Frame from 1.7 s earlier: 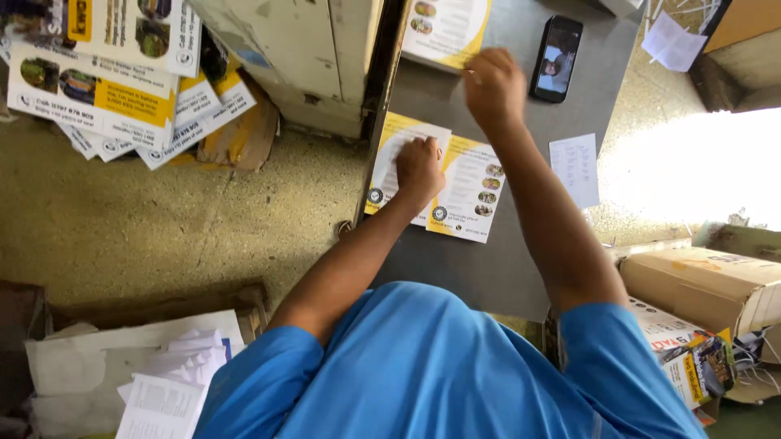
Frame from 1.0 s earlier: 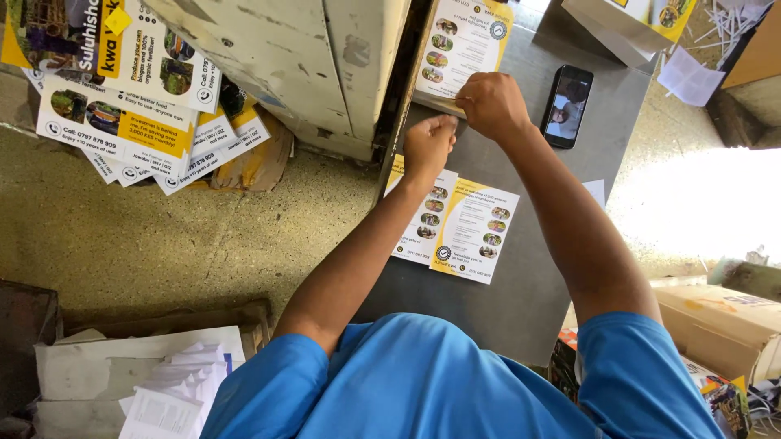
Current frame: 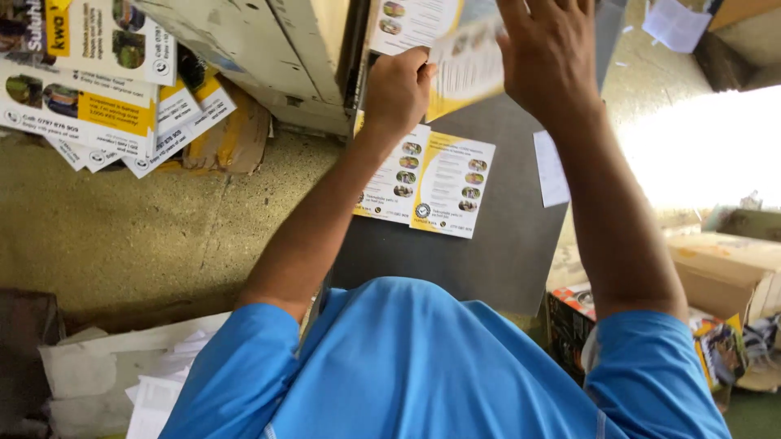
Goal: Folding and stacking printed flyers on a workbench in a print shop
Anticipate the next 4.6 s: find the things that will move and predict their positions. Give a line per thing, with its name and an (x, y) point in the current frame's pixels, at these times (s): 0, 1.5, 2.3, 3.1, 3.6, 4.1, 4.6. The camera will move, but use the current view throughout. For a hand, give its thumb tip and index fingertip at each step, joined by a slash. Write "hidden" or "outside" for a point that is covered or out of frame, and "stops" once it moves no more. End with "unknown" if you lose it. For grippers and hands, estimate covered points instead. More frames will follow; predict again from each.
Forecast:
bundle of yellow and white flyers: (451, 185) (457, 188) (454, 192) (426, 292) (455, 291) (445, 273) (458, 270)
left hand: (432, 63)/(425, 80) (426, 172)/(428, 163) (420, 154)/(417, 153) (406, 297)/(398, 291) (430, 317)/(425, 310) (424, 279)/(404, 269) (436, 279)/(421, 274)
right hand: (520, 53)/outside (483, 192)/(491, 181) (459, 160)/(462, 115) (445, 274)/(457, 234) (479, 263)/(476, 254) (464, 273)/(474, 264) (465, 264)/(474, 256)

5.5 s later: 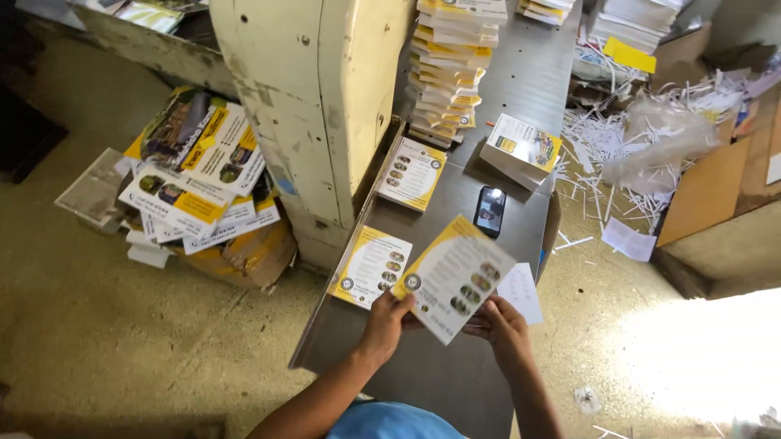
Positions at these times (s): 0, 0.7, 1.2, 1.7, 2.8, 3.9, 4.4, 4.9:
bundle of yellow and white flyers: (454, 278) outside outside outside hidden (478, 0) hidden hidden
bundle of yellow and white flyers: hidden hidden hidden hidden hidden hidden (415, 162) (418, 182)
left hand: (416, 296)/(421, 300) (454, 115)/(458, 130) (390, 241)/(399, 236) (386, 255)/(396, 248) (412, 272)/(411, 253) (411, 266)/(406, 252) (406, 200)/(409, 206) (409, 202)/(404, 207)
right hand: (487, 302)/(474, 300) (521, 2)/(527, 6) outside outside (515, 163)/(530, 150) (417, 197)/(413, 189) (414, 192)/(416, 187) (439, 193)/(455, 190)

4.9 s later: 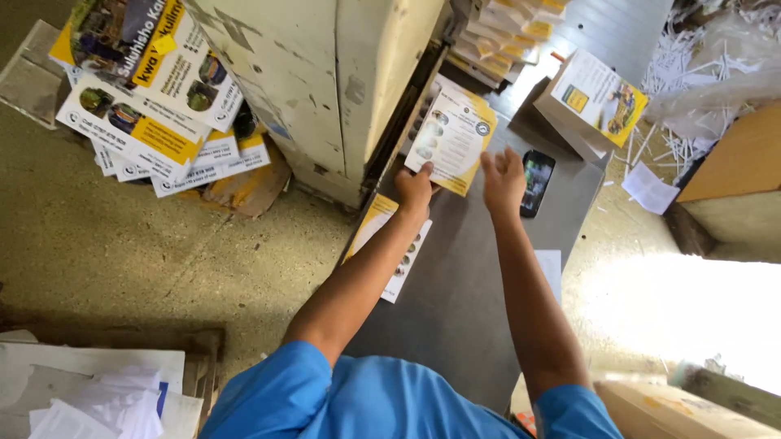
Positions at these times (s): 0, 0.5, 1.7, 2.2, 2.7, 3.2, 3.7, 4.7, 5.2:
bundle of yellow and white flyers: (450, 138) (456, 274) (436, 263) (437, 261) (440, 265) (443, 273) (448, 269) (448, 269) (440, 271)
left hand: (434, 162)/(426, 163) (406, 254)/(405, 239) (411, 238)/(415, 235) (419, 236)/(418, 230) (415, 236)/(413, 231) (426, 256)/(422, 254) (442, 307)/(444, 286) (395, 276)/(398, 254) (383, 345)/(383, 351)
right hand: (477, 160)/(496, 154) (475, 290)/(485, 277) (427, 263)/(443, 263) (432, 257)/(442, 268) (453, 267)/(455, 275) (446, 278)/(452, 273) (469, 329)/(467, 317) (461, 156)/(471, 146) (450, 240)/(455, 208)

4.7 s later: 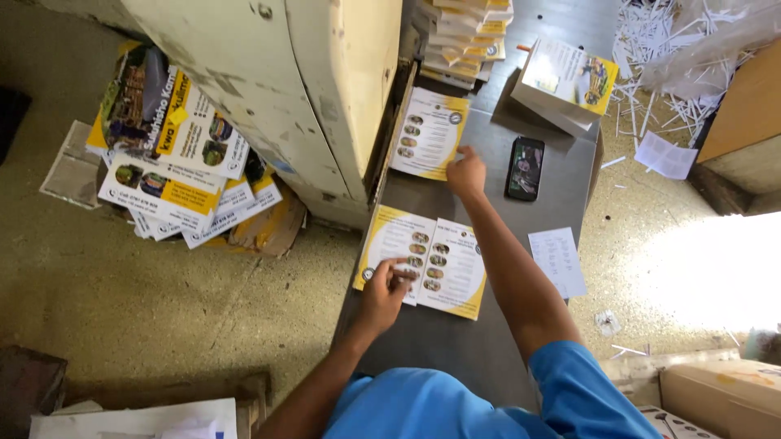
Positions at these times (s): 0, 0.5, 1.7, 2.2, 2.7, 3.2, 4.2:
bundle of yellow and white flyers: (454, 268) (450, 270) (456, 428) (456, 411) (456, 390) (469, 375) (455, 393)
left hand: (408, 282)/(407, 262) (413, 355)/(414, 361) (410, 392)/(410, 378) (418, 364)/(408, 359) (427, 360)/(412, 348) (420, 350)/(427, 339) (425, 348)/(430, 340)
right hand: (453, 162)/(461, 151) (459, 242)/(457, 211) (475, 355)/(474, 343) (462, 356)/(469, 346) (462, 356)/(464, 340) (519, 231)/(523, 230) outside

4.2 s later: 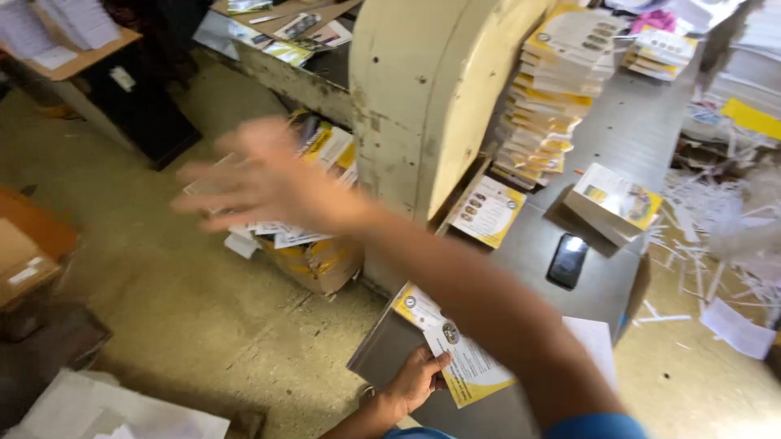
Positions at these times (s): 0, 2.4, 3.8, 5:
bundle of yellow and white flyers: hidden (512, 158) (489, 161) (486, 282)
left hand: (450, 355)/(456, 353) (503, 136)/(508, 141) (456, 308)/(458, 288) (452, 300)/(457, 294)
right hand: (271, 141)/(215, 141) (637, 139)/(626, 141) (502, 226)/(502, 230) (514, 340)/(524, 343)

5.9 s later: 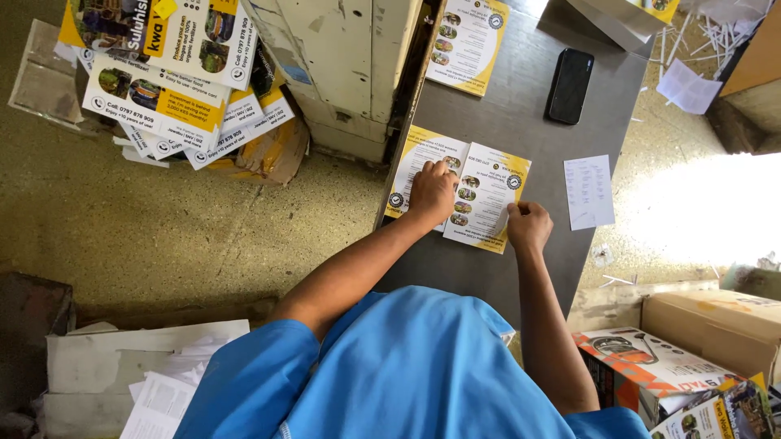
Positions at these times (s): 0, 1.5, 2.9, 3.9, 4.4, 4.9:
bundle of yellow and white flyers: (487, 198) (484, 187) (535, 209) (541, 215) (546, 212) (560, 167)
left hand: (449, 192)/(454, 184) (452, 166)/(448, 161) (454, 176)/(453, 164) (453, 174)/(451, 165) (484, 165)/(470, 188) (471, 157)/(471, 152)
right hand: (508, 206)/(517, 205) (495, 193)/(498, 196) (494, 190)/(494, 194) (494, 191)/(492, 194) (490, 190)/(490, 200) (510, 184)/(521, 171)

